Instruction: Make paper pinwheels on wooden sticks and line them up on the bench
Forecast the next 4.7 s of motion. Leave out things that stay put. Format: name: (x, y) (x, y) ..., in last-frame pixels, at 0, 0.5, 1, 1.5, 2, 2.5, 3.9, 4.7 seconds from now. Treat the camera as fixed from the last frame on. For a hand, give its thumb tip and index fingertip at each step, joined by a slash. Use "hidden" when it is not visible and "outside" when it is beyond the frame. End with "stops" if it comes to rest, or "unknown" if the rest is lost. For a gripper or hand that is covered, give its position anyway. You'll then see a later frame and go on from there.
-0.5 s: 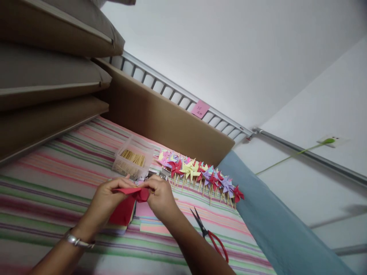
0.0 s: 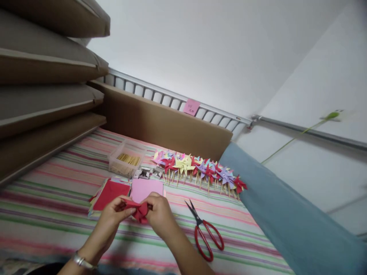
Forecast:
red paper pinwheel on a wooden stick: (139, 209) (147, 197) (152, 191) (150, 193) (150, 191) (150, 192) (147, 194) (137, 206)
left hand: (136, 207)/(133, 203) (149, 195)/(145, 193) (148, 192)/(143, 182) (146, 191)/(145, 188) (147, 194)/(142, 185) (149, 203)/(146, 203) (142, 202)/(144, 197) (136, 193)/(133, 182)
right hand: (144, 209)/(137, 209) (155, 208)/(153, 210) (163, 207)/(159, 214) (160, 213)/(158, 223) (162, 210)/(157, 215) (159, 213)/(155, 222) (147, 223)/(141, 227) (156, 223)/(148, 224)

